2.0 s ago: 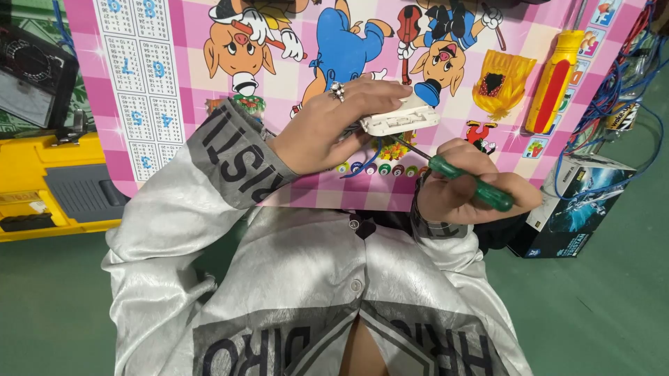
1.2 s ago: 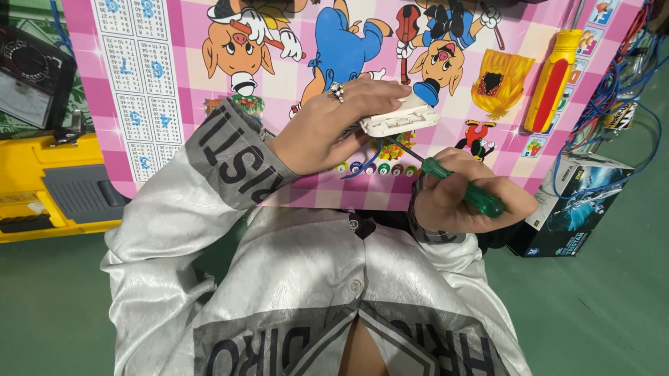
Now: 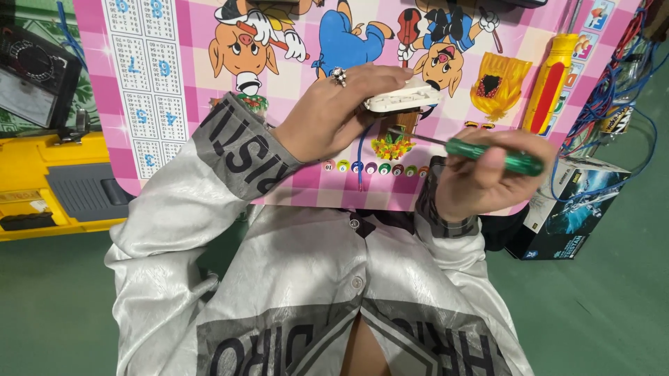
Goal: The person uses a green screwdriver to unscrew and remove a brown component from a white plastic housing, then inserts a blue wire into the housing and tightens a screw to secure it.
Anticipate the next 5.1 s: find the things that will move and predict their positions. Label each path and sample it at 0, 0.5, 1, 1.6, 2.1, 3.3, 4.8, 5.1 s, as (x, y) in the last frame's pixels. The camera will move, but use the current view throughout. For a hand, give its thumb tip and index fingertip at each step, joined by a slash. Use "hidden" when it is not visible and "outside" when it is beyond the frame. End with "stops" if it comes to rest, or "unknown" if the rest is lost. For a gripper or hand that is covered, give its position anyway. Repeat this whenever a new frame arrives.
white plastic housing with brown component: (401, 99) (401, 98) (400, 97) (401, 98) (401, 96) (401, 102) (395, 105) (391, 114)
green screwdriver: (476, 153) (454, 155) (475, 152) (406, 148) (418, 141) (431, 135) (426, 100) (477, 101)
left hand: (382, 106)/(397, 85) (378, 106)/(397, 81) (387, 112)/(395, 81) (383, 109)/(396, 86) (380, 118)/(397, 81) (383, 127)/(392, 96) (380, 111)/(403, 109) (365, 111)/(363, 126)
right hand: (496, 158)/(498, 147) (464, 164)/(460, 148) (457, 138)/(444, 139) (384, 120)/(392, 120) (385, 116)/(396, 116) (398, 119)/(399, 115) (405, 113)/(414, 107) (463, 87)/(450, 92)

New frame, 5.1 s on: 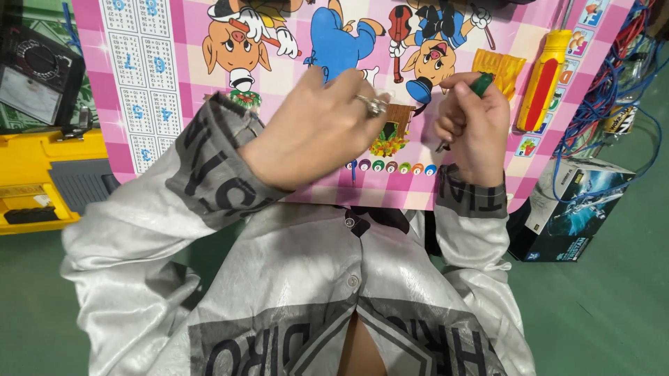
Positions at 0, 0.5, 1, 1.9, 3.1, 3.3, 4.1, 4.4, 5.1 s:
white plastic housing with brown component: (382, 108) (373, 125) (362, 144) (353, 115) (349, 93) (359, 118) (359, 95) stops
green screwdriver: (470, 97) (460, 91) (442, 86) (466, 112) (436, 92) (497, 105) (516, 58) (458, 80) (455, 86)
left hand: (357, 106)/(355, 121) (350, 80)/(355, 91) (374, 136)/(372, 125) (367, 99)/(353, 98) (336, 123)/(363, 69) (356, 149)/(377, 95) (360, 108)/(364, 74) (362, 110)/(362, 73) (363, 114)/(360, 73)
right hand: (457, 84)/(444, 88) (439, 86)/(443, 65) (435, 84)/(447, 67) (378, 99)/(387, 101) (432, 102)/(440, 91) (496, 108)/(505, 84) (557, 23)/(499, 88) (464, 48)/(455, 97) (467, 51)/(450, 99)

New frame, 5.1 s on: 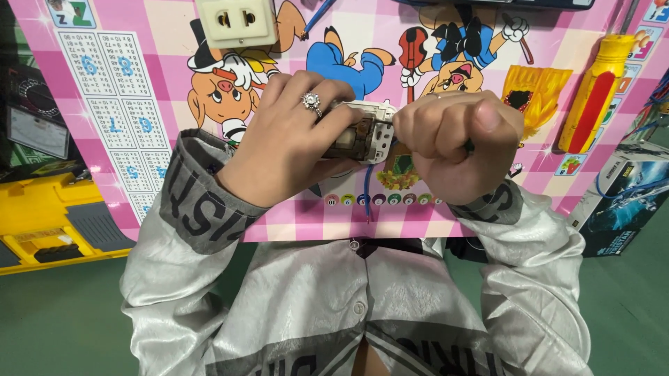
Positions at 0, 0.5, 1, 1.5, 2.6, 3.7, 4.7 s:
green screwdriver: (466, 144) hidden hidden hidden (400, 149) (388, 132) (440, 144)
left hand: (363, 152)/(356, 112) (363, 153)/(356, 111) (356, 151)/(349, 113) (363, 153)/(351, 112) (355, 159)/(345, 110) (355, 165)/(347, 108) (353, 166)/(345, 111)
right hand: (480, 111)/(461, 152) (459, 124)/(442, 158) (412, 137)/(414, 152) (411, 167)/(420, 176) (380, 155)/(399, 131) (443, 119)/(446, 150) (409, 141)/(415, 130)

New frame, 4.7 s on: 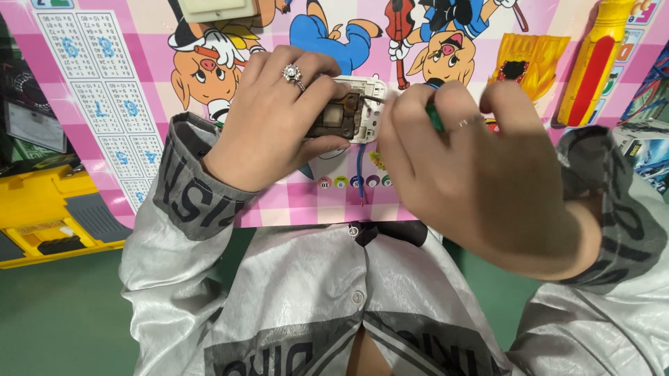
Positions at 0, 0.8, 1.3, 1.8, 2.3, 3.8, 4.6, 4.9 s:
green screwdriver: (431, 113) (432, 71) (437, 72) (441, 73) (445, 74) (406, 108) (392, 124) (383, 117)
right hand: (399, 111)/(405, 99) (425, 81)/(453, 62) (356, 93)/(375, 91) (363, 77)/(372, 86) (446, 83)/(473, 74) (385, 117)/(414, 91) (420, 106)/(414, 145) (382, 114)/(363, 110)

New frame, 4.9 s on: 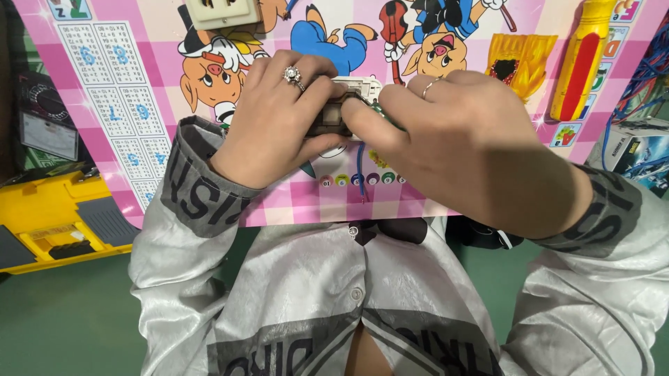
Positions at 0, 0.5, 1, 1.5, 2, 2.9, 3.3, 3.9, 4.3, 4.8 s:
white plastic housing with brown component: (336, 106) (335, 142) (347, 125) (359, 108) (372, 90) (353, 112) (355, 123) (353, 126) (354, 126) (350, 117)
left hand: (351, 133)/(332, 90) (346, 104)/(366, 101) (342, 110)/(350, 118) (339, 124)/(354, 126) (382, 118)/(374, 121) (377, 122)/(383, 84) (365, 106)/(382, 82) (365, 110)/(382, 89) (364, 111)/(381, 89) (377, 121)/(373, 102)
right hand: (378, 108)/(360, 105) (382, 95)/(376, 121) (353, 93)/(362, 123) (378, 99)/(358, 114) (394, 110)/(389, 139) (367, 87)/(404, 101) (350, 81)/(417, 111) (341, 93)/(414, 120) (341, 93)/(412, 117) (413, 87)/(401, 125)

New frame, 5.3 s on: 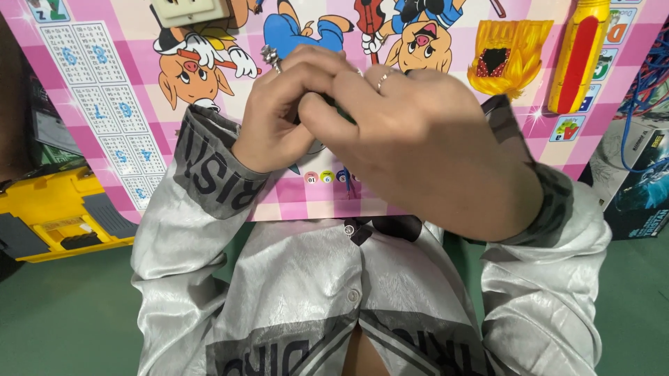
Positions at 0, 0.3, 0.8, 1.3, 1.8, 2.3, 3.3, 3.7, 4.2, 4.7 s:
white plastic housing with brown component: (310, 125) (316, 107) (317, 111) (322, 102) (316, 106) (326, 106) (294, 112) (290, 118) (329, 106) (336, 106)
green screwdriver: (337, 106) hidden hidden hidden hidden hidden (383, 0) hidden hidden hidden
left hand: (333, 95)/(340, 99) (314, 140)/(327, 103) (329, 99)/(345, 90) (331, 114)/(350, 59) (340, 91)/(328, 99) (347, 112)/(361, 67) (282, 112)/(307, 73) (294, 119)/(314, 77) (340, 140)/(323, 69) (338, 137)/(323, 73)
right hand: (361, 91)/(352, 122) (350, 84)/(346, 111) (313, 99)/(365, 104) (375, 82)/(380, 109) (358, 86)/(332, 78) (390, 103)/(375, 100) (348, 80)/(365, 76) (356, 57)/(330, 57) (348, 80)/(359, 61) (350, 52)/(361, 49)

